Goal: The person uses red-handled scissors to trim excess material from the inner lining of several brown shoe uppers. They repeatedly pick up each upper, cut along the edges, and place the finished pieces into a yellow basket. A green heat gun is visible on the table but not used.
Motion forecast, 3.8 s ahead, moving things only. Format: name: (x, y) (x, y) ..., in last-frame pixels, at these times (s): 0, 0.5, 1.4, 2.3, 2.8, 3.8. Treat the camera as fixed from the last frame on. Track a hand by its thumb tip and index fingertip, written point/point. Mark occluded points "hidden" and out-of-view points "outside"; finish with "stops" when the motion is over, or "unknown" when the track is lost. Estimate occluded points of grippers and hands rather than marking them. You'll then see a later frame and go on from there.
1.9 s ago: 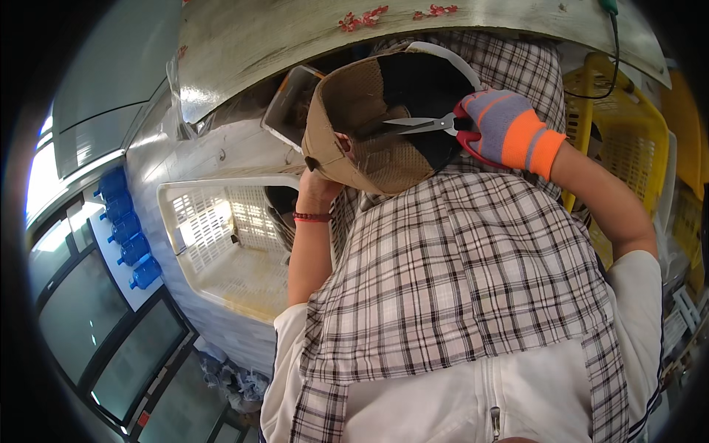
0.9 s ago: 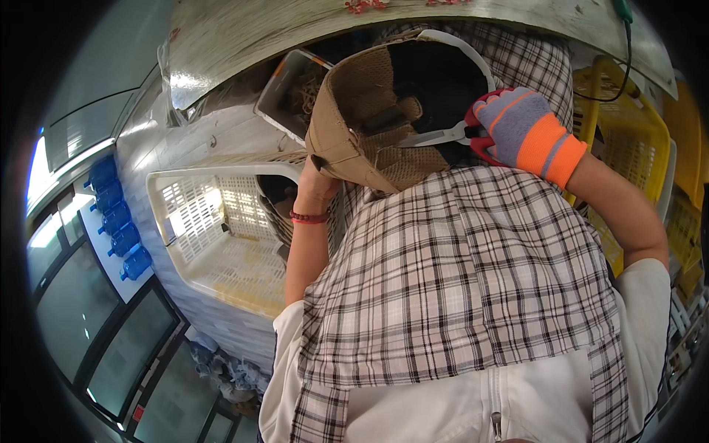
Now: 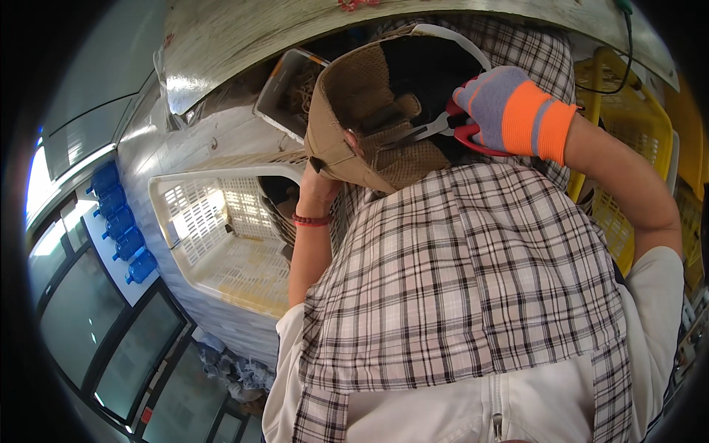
red-handled scissors: (441, 124) (437, 126) (440, 126) (438, 141) (444, 133) (443, 133)
right hand: (477, 125)/(472, 103) (474, 127)/(482, 118) (481, 133)/(485, 121) (473, 144)/(482, 125) (469, 147)/(476, 122) (466, 148)/(470, 126)

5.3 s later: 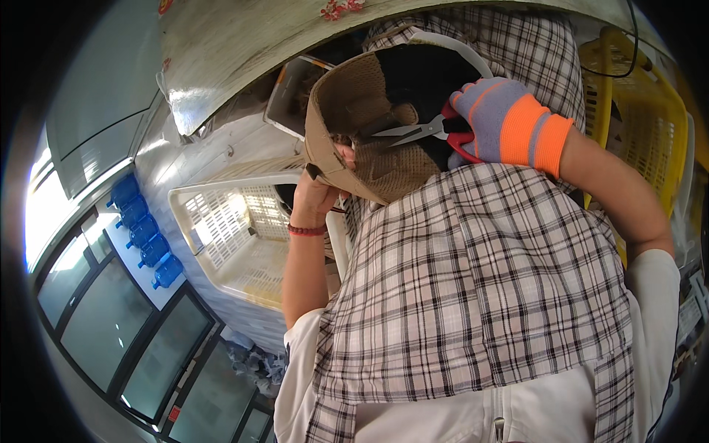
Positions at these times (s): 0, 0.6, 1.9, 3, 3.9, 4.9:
red-handled scissors: (436, 128) (413, 129) (438, 96) (415, 87) (433, 70) (482, 58)
brown shoe upper with white trim: (388, 120) (386, 119) (394, 120) (396, 124) (403, 109) (130, 113)
left hand: (344, 165)/(349, 156) (350, 164)/(349, 148) (314, 119)/(326, 100) (323, 115)/(330, 98) (340, 103)/(343, 93) (128, 191)/(103, 162)
right hand: (463, 141)/(465, 109) (438, 152)/(448, 111) (479, 106)/(489, 111) (421, 100)/(473, 104) (463, 73)/(457, 40) (489, 74)/(492, 62)

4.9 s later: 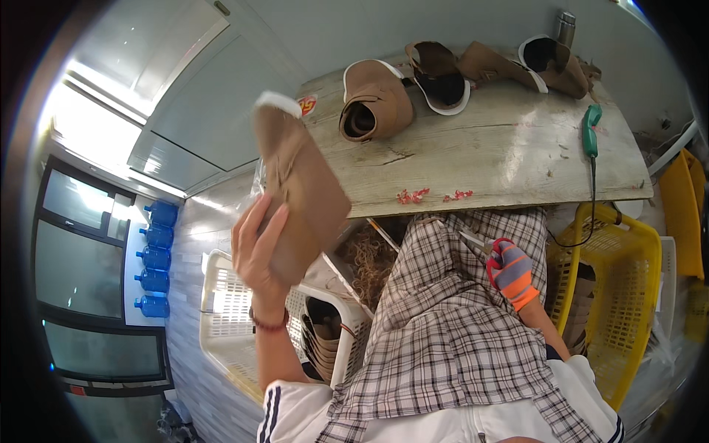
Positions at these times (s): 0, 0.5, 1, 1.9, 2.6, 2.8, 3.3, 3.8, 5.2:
red-handled scissors: (487, 247) (473, 260) (478, 275) (472, 264) (526, 225) (532, 203) (514, 164) (483, 206) (449, 261)
brown shoe upper with white trim: (299, 194) (363, 79) (361, 72) (368, 151) stops
brown shoe upper with white trim: (439, 78) (439, 78) (439, 78) (430, 53) (448, 116) (450, 154) (443, 165) (413, 268) (411, 273)
left hand: (281, 232)/(284, 206) (351, 88)/(374, 71) (355, 59)/(367, 57) (445, 94)/(446, 87) (488, 156)/(486, 154) (501, 180)/(501, 176) (389, 155)/(391, 148) (356, 269)/(361, 253) (377, 269)/(379, 257)
right hand: (490, 259)/(494, 250) (481, 270)/(485, 259) (481, 289)/(487, 275) (476, 272)/(482, 262) (513, 225)/(504, 229) (530, 207)/(515, 211) (489, 184)/(514, 175) (477, 240)/(473, 222) (469, 269)/(467, 251)

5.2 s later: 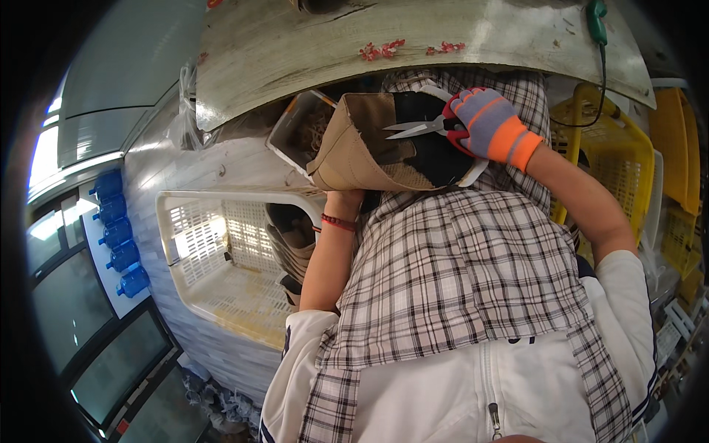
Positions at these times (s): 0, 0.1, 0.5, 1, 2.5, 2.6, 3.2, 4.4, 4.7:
red-handled scissors: (436, 125) (435, 124) (442, 111) (405, 124) (413, 128) (415, 133) (416, 171) (427, 171) (432, 170)
brown shoe upper with white trim: (390, 142) (390, 142) (391, 145) (395, 148) (395, 145) (395, 145) (384, 162) (386, 157) (388, 155)
left hand: (346, 143)/(346, 130) (348, 143)/(347, 129) (332, 149)/(342, 133) (336, 142)/(345, 124) (342, 140)/(346, 125) (340, 140)/(346, 124) (339, 186)/(347, 174) stops
right hand: (462, 135)/(458, 114) (460, 133)/(456, 114) (464, 123)/(462, 100) (437, 118)/(428, 104) (439, 128)/(438, 113) (440, 128)/(438, 113) (443, 176)/(440, 153) (460, 182)/(453, 151) (460, 176)/(457, 152)

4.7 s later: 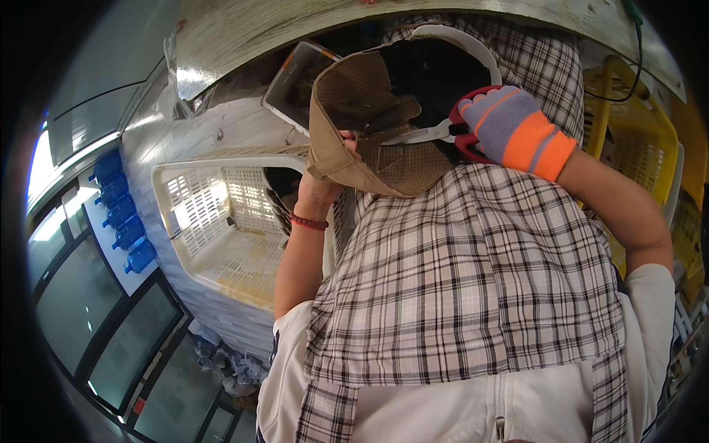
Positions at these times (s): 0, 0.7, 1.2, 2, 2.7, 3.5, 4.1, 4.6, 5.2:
red-handled scissors: (444, 131) (417, 127) (415, 129) (430, 91) (424, 95) (424, 91) (426, 97) (426, 110) (421, 115)
brown shoe upper with white trim: (392, 113) (388, 116) (387, 118) (398, 118) (398, 116) (392, 116) (393, 112) (387, 131) (389, 129)
left hand: (333, 147)/(345, 134) (337, 151)/(345, 142) (339, 152)/(346, 141) (354, 124)/(340, 105) (337, 115)/(330, 98) (336, 111)/(328, 99) (332, 114)/(329, 102) (347, 159)/(341, 119) (338, 133)/(337, 118)
right hand: (476, 139)/(473, 112) (440, 155)/(453, 109) (445, 145)/(452, 114) (447, 100)/(484, 114) (455, 101)/(472, 110) (425, 105)/(477, 116) (419, 115)/(475, 124) (426, 121)/(473, 136) (418, 122)/(467, 132)

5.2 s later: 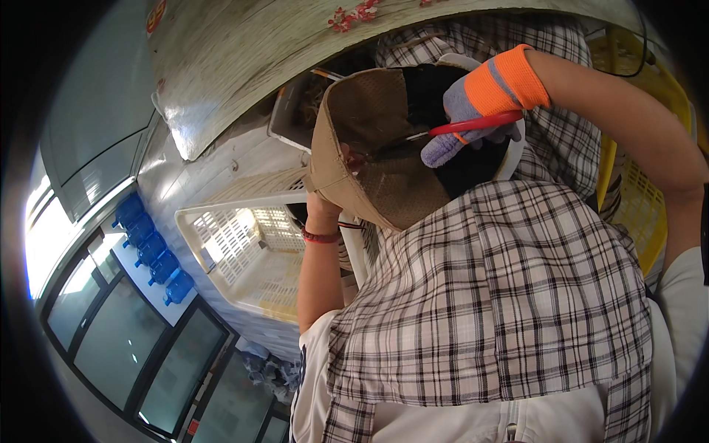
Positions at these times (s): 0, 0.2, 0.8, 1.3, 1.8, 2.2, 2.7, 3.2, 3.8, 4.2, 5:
red-handled scissors: (432, 132) (439, 127) (423, 119) (431, 123) (369, 129) outside outside outside outside (444, 136) (527, 44)
brown shoe upper with white trim: (403, 144) (403, 140) (400, 138) (400, 134) (382, 90) (422, 26) (422, 25) (403, 44) (397, 46) (387, 63) hidden
left hand: (352, 158)/(348, 141) (349, 153)/(341, 136) (349, 152)/(341, 138) (343, 144)/(341, 144) (325, 138)/(331, 115) (378, 86)/(351, 50) (405, 99)/(411, 85) (401, 95)/(393, 89) (391, 81)/(357, 89) (323, 96)/(356, 73) unknown
right hand: (430, 144)/(482, 139) (463, 139)/(488, 137) (428, 136)/(480, 139) (446, 133)/(473, 129) (389, 164)/(393, 117) (479, 8)/outside outside (449, 42)/(426, 21) (440, 47)/(419, 11) (448, 148)/(451, 135) (500, 44)/(497, 35)

